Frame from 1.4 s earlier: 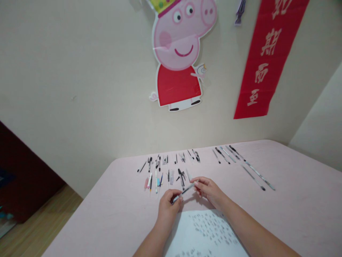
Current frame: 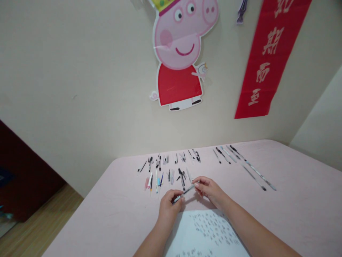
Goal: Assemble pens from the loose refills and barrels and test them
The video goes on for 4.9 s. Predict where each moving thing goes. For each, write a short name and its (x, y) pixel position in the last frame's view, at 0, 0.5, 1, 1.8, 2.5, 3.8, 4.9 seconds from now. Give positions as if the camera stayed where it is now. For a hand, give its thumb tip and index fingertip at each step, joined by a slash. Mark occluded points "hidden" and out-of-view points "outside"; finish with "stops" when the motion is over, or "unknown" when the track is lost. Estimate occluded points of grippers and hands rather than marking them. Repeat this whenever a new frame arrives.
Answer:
clear pen with grey grip: (184, 193) (184, 193) (185, 194) (186, 193) (185, 193) (186, 195) (191, 186)
left hand: (182, 199)/(183, 194) (182, 199)/(183, 197) (181, 201)/(183, 200) (181, 199)/(182, 199) (181, 199)/(182, 198) (183, 201)/(183, 202) (182, 193)/(185, 198)
right hand: (194, 184)/(193, 184) (193, 185)/(194, 185) (193, 184)/(199, 190) (196, 183)/(199, 186) (195, 183)/(198, 188) (195, 183)/(197, 186) (201, 177)/(198, 177)

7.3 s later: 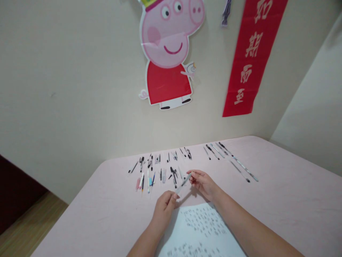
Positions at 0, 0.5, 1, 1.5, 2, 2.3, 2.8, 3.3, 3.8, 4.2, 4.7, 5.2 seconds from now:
clear pen with grey grip: (182, 185) (181, 185) (176, 182) (180, 189) (194, 191) (194, 206) (197, 202) (203, 191) (203, 189) (204, 196) stops
scribbled white paper: (200, 238) (200, 238) (200, 238) (200, 238) (205, 256) (207, 255) (215, 247) (221, 234) stops
left hand: (176, 195)/(178, 200) (176, 195)/(177, 202) (172, 190)/(175, 198) (178, 198)/(179, 201) (176, 223)/(177, 210) (175, 224)/(175, 213) (175, 213)/(178, 205) (180, 210)/(183, 201) (182, 209)/(187, 201) (180, 210)/(189, 204) (186, 213)/(189, 206) (186, 213)/(189, 207)
right hand: (191, 173)/(188, 173) (190, 173)/(187, 174) (188, 178)/(186, 170) (188, 184)/(182, 177) (192, 187)/(186, 184) (198, 197)/(194, 196) (199, 192)/(196, 191) (198, 182)/(194, 177) (191, 196)/(192, 200) (197, 205)/(196, 206) stops

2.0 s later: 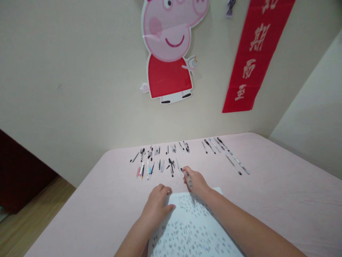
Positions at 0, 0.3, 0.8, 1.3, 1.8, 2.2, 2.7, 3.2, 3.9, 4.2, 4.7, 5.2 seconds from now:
clear pen with grey grip: (189, 180) (188, 193) (191, 189) (197, 179) (197, 177) (197, 183) (196, 185) (196, 184) (196, 184) (197, 184) (199, 179) (207, 177)
scribbled white paper: (192, 230) (194, 230) (202, 224) (208, 215) stops
left hand: (171, 205)/(173, 195) (170, 206)/(170, 197) (170, 197)/(173, 191) (175, 195)/(178, 188) (176, 194)/(181, 188) (175, 195)/(183, 191) (180, 198)/(184, 192) stops
right hand: (187, 177)/(182, 174) (192, 185)/(189, 185) (194, 181)/(191, 181) (193, 172)/(189, 168) (185, 183)/(186, 187) (191, 192)/(189, 193) (190, 191)/(188, 193) (191, 191)/(188, 193) (191, 192)/(189, 194) (192, 191)/(189, 193) (192, 189)/(191, 190) (194, 178)/(192, 176)

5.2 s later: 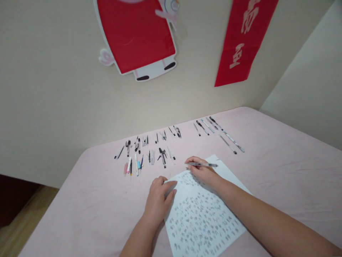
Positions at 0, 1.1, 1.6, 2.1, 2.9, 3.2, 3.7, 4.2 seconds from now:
clear pen with grey grip: (201, 165) (197, 168) (220, 149) (218, 140) (217, 140) (218, 139) (221, 145) (221, 145)
left hand: (174, 190)/(177, 183) (169, 188)/(173, 179) (168, 190)/(172, 181) (167, 190)/(171, 182) (168, 190)/(173, 182) (167, 188)/(172, 181) (165, 186)/(169, 183) (165, 186)/(169, 185)
right hand: (188, 167)/(185, 164) (195, 163)/(191, 151) (218, 145)/(215, 138) (221, 143)/(217, 141) (220, 143)/(217, 141) (218, 143)/(215, 138) (181, 160)/(178, 159) (180, 163)/(177, 166)

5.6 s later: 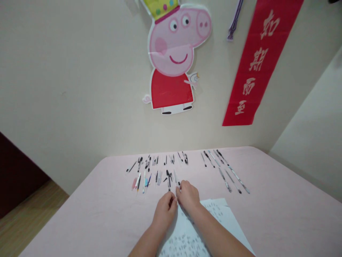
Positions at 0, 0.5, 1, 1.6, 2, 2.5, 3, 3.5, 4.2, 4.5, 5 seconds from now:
clear pen barrel: (176, 179) (176, 181) (168, 190) (161, 190) (162, 189) (160, 189) (156, 189) (151, 186) (155, 188) (161, 189) (166, 191)
black ink refill: hidden hidden (175, 177) (175, 177) (175, 177) (176, 179) (176, 179) (175, 191) (174, 192) (174, 192) (168, 191)
left hand: (175, 199)/(175, 205) (174, 193)/(172, 200) (169, 188)/(170, 188) (168, 188)/(167, 186) (168, 188)/(166, 187) (167, 186)/(166, 189) (161, 183)/(162, 188) (156, 183)/(156, 187) (160, 183)/(160, 187) (170, 188)/(169, 189) (173, 191)/(172, 191)
right hand: (178, 187)/(180, 188) (180, 187)/(181, 191) (173, 193)/(172, 197) (177, 187)/(178, 188) (176, 185)/(178, 185) (181, 188)/(179, 188) (182, 189)/(183, 191) (184, 197)/(186, 198) (183, 198)/(185, 199) (181, 194)/(184, 196) (185, 191)/(182, 192)

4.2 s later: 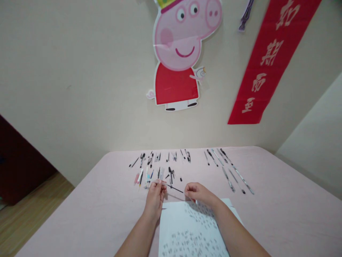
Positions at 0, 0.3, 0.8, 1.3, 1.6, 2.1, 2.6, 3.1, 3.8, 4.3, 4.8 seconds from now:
clear pen barrel: (157, 183) (163, 185) (168, 187) (167, 187) (166, 187) (163, 186) stops
black ink refill: (176, 189) (176, 188) (171, 188) (168, 188) (168, 188) (164, 186) stops
small black pen tip: (181, 179) (181, 179) (181, 179) (181, 179) (181, 179) (181, 179) (181, 179) (182, 183) (180, 184) stops
left hand: (163, 179)/(162, 183) (172, 185)/(171, 186) (175, 188)/(174, 187) (177, 190)/(176, 189) (176, 191)/(175, 190) (173, 187)/(171, 186) (172, 187)/(171, 185) (169, 186)/(169, 183) (170, 186)/(169, 184) (171, 186)/(169, 184) (173, 186)/(171, 185)
right hand: (185, 195)/(187, 196) (183, 191)/(186, 194) (187, 188)/(184, 190) (183, 193)/(184, 189) (182, 194)/(185, 191) (185, 186)/(181, 183) (181, 190)/(178, 182) (185, 187)/(179, 185) (181, 187)/(181, 186) stops

